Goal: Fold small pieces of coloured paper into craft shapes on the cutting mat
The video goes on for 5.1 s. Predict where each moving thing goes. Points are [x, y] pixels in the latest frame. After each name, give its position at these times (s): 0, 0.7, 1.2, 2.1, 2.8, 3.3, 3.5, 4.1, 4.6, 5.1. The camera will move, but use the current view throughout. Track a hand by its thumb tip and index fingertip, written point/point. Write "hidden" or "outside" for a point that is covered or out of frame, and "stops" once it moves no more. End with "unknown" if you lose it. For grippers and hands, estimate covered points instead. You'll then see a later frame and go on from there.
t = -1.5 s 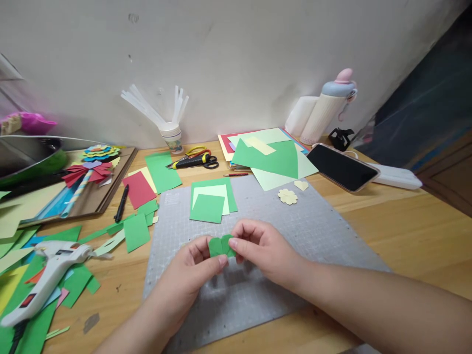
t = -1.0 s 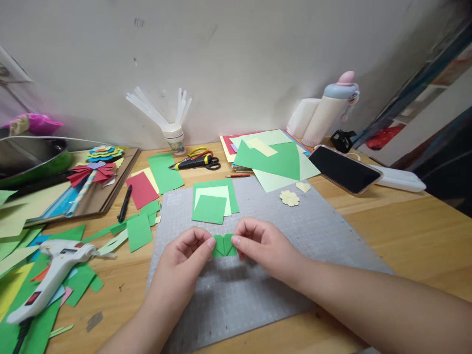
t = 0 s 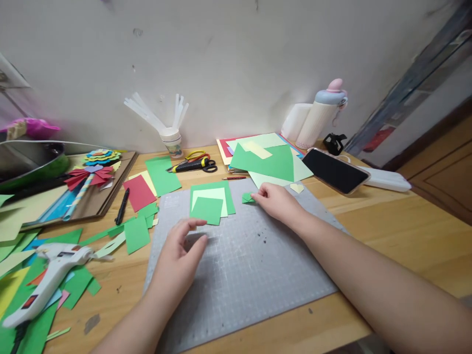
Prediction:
green paper square: [206, 210] [208, 216] [227, 232] [220, 232] [219, 239] stops
left hand: [205, 233]/[206, 224] [206, 220]/[206, 218] [200, 241]/[218, 218] [212, 234]/[201, 239] [216, 237]/[215, 242] [217, 235]/[213, 244] [217, 235]/[213, 245] [213, 233]/[212, 242] stops
right hand: [254, 192]/[263, 198] [232, 217]/[234, 226] [236, 219]/[238, 221] [232, 221]/[219, 231] [221, 236]/[219, 241] [221, 236]/[218, 240] [221, 236]/[218, 240] [222, 236]/[218, 241] [222, 235]/[219, 241] [223, 231]/[221, 242]

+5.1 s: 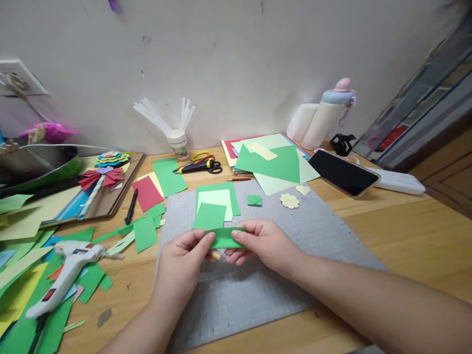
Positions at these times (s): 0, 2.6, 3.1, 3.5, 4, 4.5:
green paper square: [224, 238] [232, 240] [230, 241] [231, 239] [229, 247] [231, 248]
right hand: [229, 232]/[227, 243] [233, 232]/[241, 239] [232, 232]/[240, 239] [232, 230]/[240, 239] [231, 239]/[241, 246] [231, 241]/[240, 246]

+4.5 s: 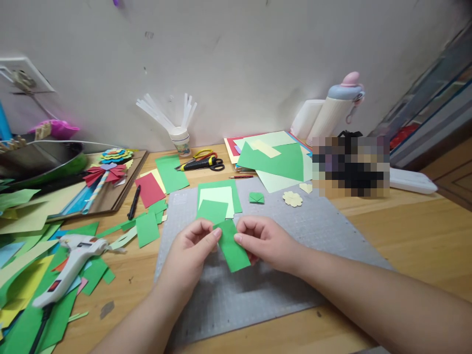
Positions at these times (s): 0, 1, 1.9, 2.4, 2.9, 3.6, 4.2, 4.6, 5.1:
green paper square: [231, 245] [227, 241] [230, 235] [231, 229] [224, 235] [234, 253] [230, 245] [231, 251] [239, 231]
left hand: [222, 229]/[216, 240] [222, 227]/[219, 239] [221, 228]/[214, 250] [218, 227]/[215, 248] [220, 233]/[218, 238] [231, 249]/[233, 259] [223, 237]/[225, 240] [219, 245]/[222, 251] [211, 231]/[215, 229]
right hand: [231, 238]/[241, 243] [230, 238]/[241, 245] [235, 230]/[247, 239] [238, 225]/[250, 237] [234, 235]/[233, 217] [244, 247]/[242, 253] [234, 235]/[241, 239] [234, 242]/[239, 248] [244, 217]/[252, 219]

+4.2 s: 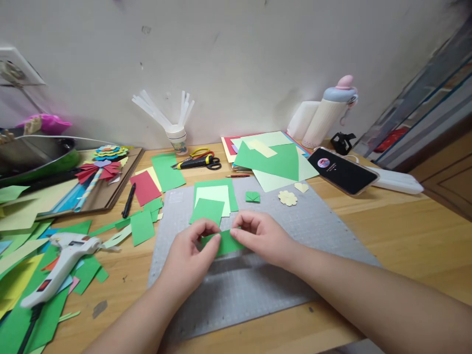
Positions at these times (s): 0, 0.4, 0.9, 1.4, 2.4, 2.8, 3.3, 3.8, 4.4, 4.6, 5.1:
green paper square: [226, 243] [227, 249] [235, 229] [225, 238] [223, 235] [234, 230] [236, 230] [233, 229] [230, 229] [229, 228] [226, 228]
left hand: [219, 235]/[221, 239] [215, 243]/[218, 249] [207, 229]/[211, 227] [223, 242]/[227, 224] [217, 231]/[222, 237] [229, 235]/[233, 247] [213, 240]/[228, 216] [225, 241]/[230, 243] [224, 239]/[229, 244] [224, 237]/[229, 240] [225, 234]/[220, 241]
right hand: [230, 234]/[237, 237] [230, 240]/[235, 246] [241, 215]/[248, 218] [229, 222]/[235, 230] [228, 224]/[235, 227] [232, 220]/[228, 219] [231, 217]/[226, 223] [230, 222]/[222, 227] [228, 226]/[225, 235] [228, 225]/[222, 233] [226, 226]/[219, 232]

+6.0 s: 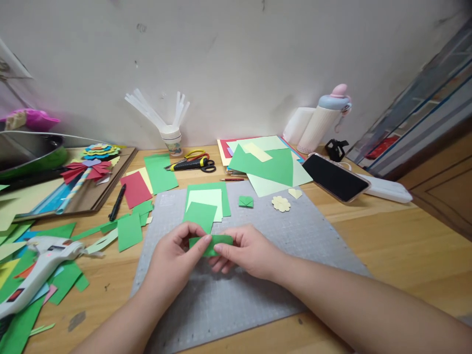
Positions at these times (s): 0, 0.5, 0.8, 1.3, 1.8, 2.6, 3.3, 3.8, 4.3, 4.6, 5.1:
green paper square: [213, 245] [214, 238] [215, 236] [214, 235] [216, 230] [221, 221] [223, 223] [223, 223] [224, 226] [221, 240] [226, 233]
left hand: [209, 235]/[205, 238] [212, 235]/[207, 243] [212, 233]/[206, 241] [211, 232]/[206, 244] [214, 224]/[206, 237] [213, 216]/[211, 221] [213, 218]/[214, 226] [213, 217]/[215, 225] [211, 218]/[212, 224] [220, 219]/[219, 228] [234, 232]/[231, 233]
right hand: [208, 249]/[211, 257] [214, 237]/[214, 240] [216, 231]/[213, 235] [214, 230]/[214, 237] [214, 223]/[214, 227] [227, 216]/[226, 220] [230, 216]/[229, 219] [230, 216]/[228, 221] [230, 218]/[229, 225] [224, 239]/[229, 243] [229, 227]/[238, 235]

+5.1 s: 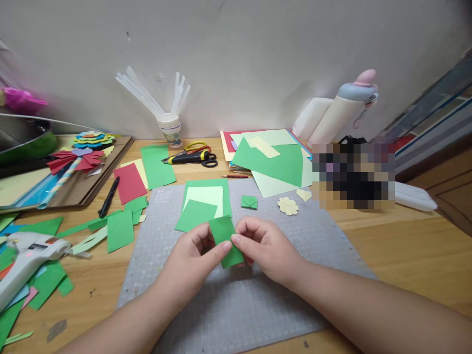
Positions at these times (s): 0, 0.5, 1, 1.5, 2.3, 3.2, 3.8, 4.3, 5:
green paper square: [226, 242] [228, 242] [228, 249] [229, 253] [232, 248] [229, 236] [228, 231] [231, 223] [226, 247]
left hand: [235, 242]/[232, 241] [230, 240]/[215, 250] [226, 241]/[208, 250] [222, 248]/[205, 251] [212, 223]/[211, 247] [222, 234]/[211, 255] [219, 232]/[210, 255] [220, 233]/[210, 253] [218, 229]/[215, 214]
right hand: [230, 236]/[240, 245] [231, 237]/[246, 246] [232, 243]/[246, 252] [232, 247]/[242, 249] [233, 239]/[244, 243] [234, 231]/[243, 243] [234, 229]/[240, 242] [238, 221]/[243, 235] [226, 250]/[242, 254]

